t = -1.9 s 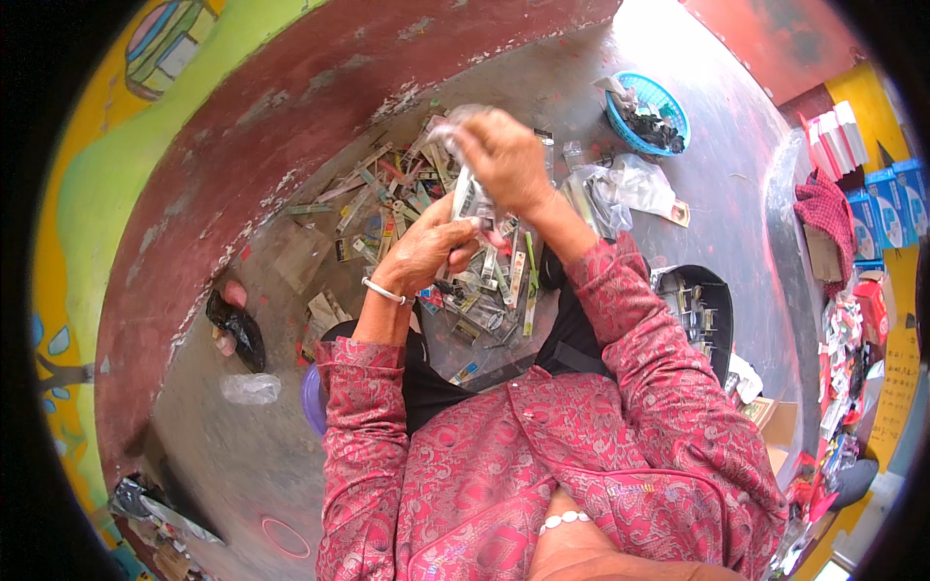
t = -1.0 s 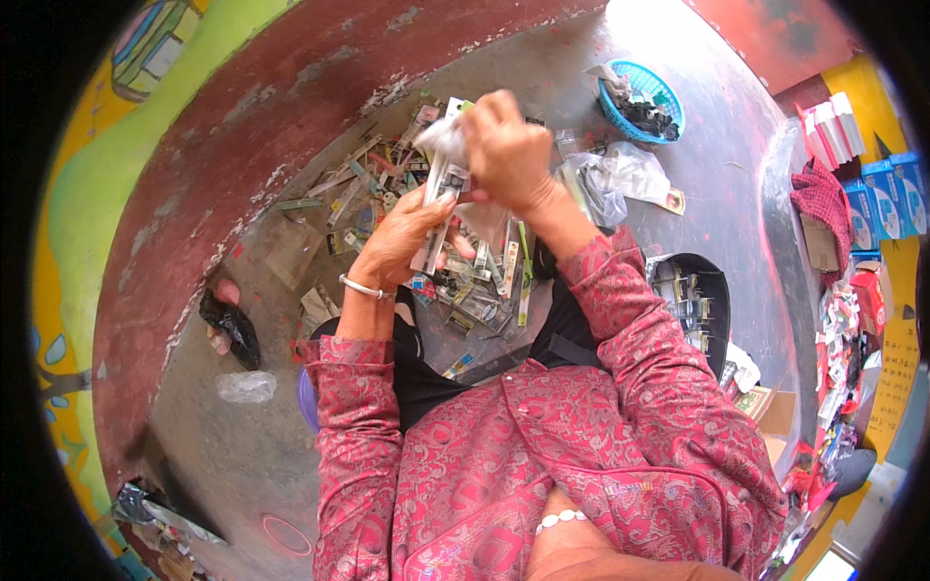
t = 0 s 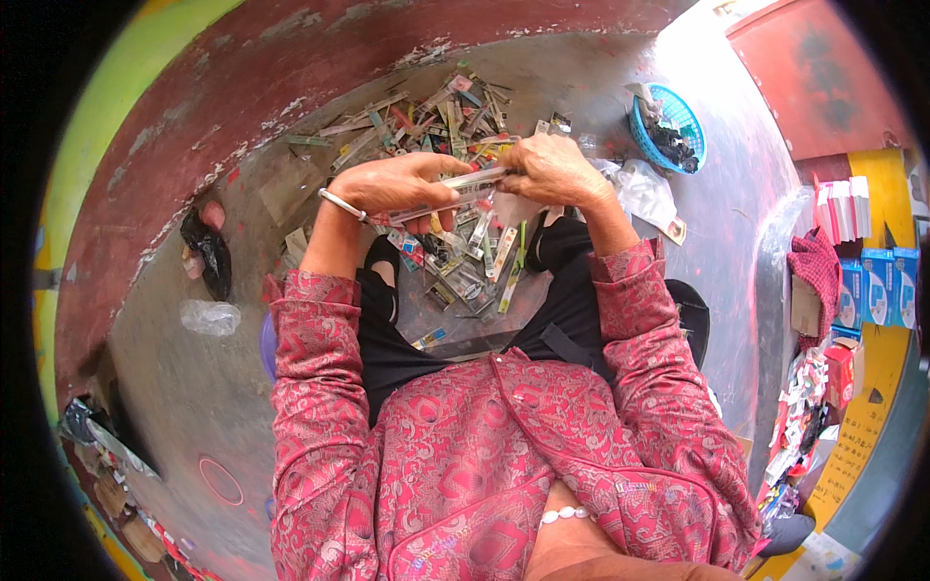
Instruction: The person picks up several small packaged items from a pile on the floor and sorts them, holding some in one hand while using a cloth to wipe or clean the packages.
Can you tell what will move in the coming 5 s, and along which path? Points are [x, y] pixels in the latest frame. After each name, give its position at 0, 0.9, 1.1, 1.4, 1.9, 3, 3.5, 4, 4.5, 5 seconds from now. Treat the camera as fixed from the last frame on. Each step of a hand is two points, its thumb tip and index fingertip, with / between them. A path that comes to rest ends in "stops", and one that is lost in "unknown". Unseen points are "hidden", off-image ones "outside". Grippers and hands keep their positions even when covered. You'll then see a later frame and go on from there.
bunch of slim plastic packages: [453, 190] [491, 70] [450, 87] [437, 118] [464, 131] [472, 119] [513, 142] [501, 127] [513, 124] [519, 129]
whitish wiping cloth: [511, 200] [490, 204] [491, 188] [463, 221] [487, 223] [535, 69] [546, 97] [518, 186] [530, 181] [534, 181]
left hand: [458, 195]/[473, 178] [362, 74]/[414, 80] [413, 85]/[459, 87] [418, 108]/[482, 112] [481, 158]/[490, 128] [481, 141]/[491, 137] [510, 181]/[521, 173] [505, 167]/[506, 157] [505, 143]/[517, 151] [511, 137]/[528, 147]
right hand: [506, 182]/[511, 174] [516, 137]/[502, 140] [478, 152]/[469, 158] [445, 149]/[432, 157] [467, 145]/[457, 162] [537, 88]/[535, 76] [574, 70]/[567, 60] [502, 105]/[498, 107] [520, 102]/[518, 98] [528, 101]/[528, 100]

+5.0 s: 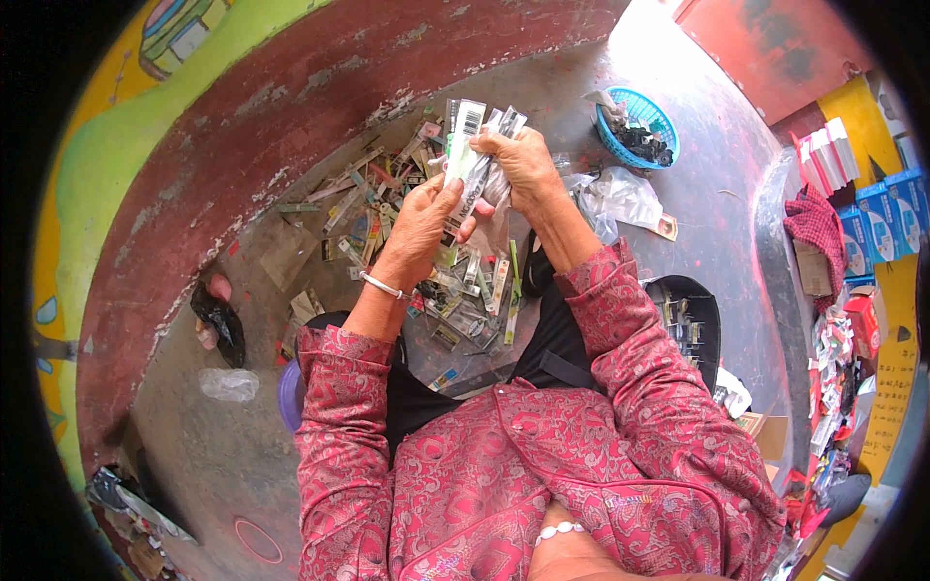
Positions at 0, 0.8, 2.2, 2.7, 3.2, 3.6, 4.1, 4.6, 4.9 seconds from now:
bunch of slim plastic packages: [469, 166] [447, 162] [423, 159] [447, 172] [426, 152] [463, 166] [426, 143] [469, 182] [464, 175]
whitish wiping cloth: [496, 211] [510, 177] [439, 156] [462, 195] [532, 129] [488, 105] [498, 138] [503, 190] [498, 190]
left hand: [461, 175]/[482, 180] [445, 178]/[459, 178] [434, 191]/[448, 182] [450, 202]/[463, 196] [412, 180]/[436, 178] [442, 194]/[453, 203] [418, 189]/[425, 178] [465, 200]/[482, 219] [472, 213]/[484, 194]
right hand: [473, 137]/[474, 136] [532, 96]/[521, 113] [422, 168]/[434, 116] [463, 131]/[470, 106] [566, 94]/[543, 98] [536, 91]/[487, 85] [545, 89]/[489, 97] [460, 154]/[468, 149] [456, 158]/[460, 155]

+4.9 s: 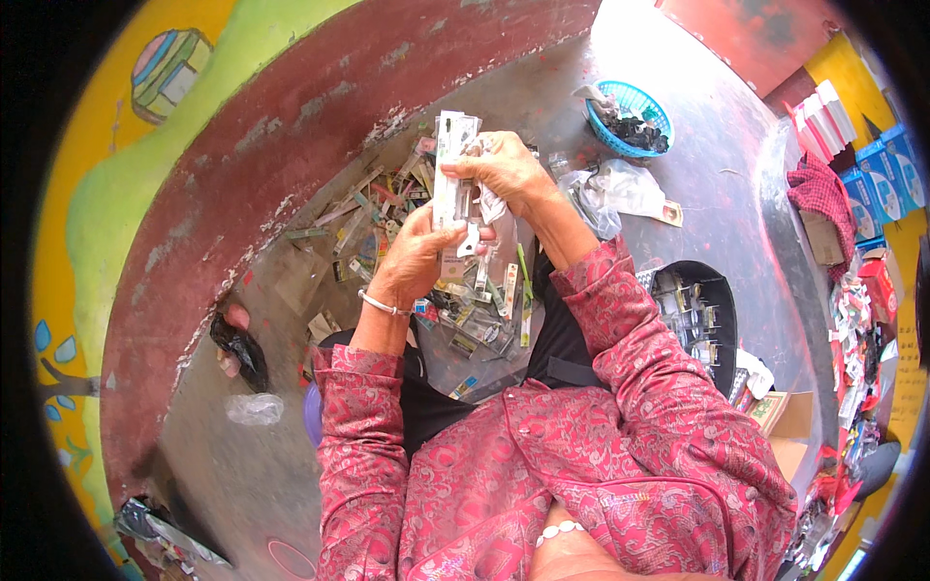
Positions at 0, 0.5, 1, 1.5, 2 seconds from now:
bunch of slim plastic packages: [455, 186] [448, 197] [442, 190] [446, 187] [436, 186]
whitish wiping cloth: [490, 196] [493, 198] [489, 194] [493, 191] [517, 160]
right hand: [445, 170]/[449, 167] [447, 171]/[450, 168] [456, 171]/[454, 166] [467, 157]/[461, 152] [523, 89]/[526, 100]

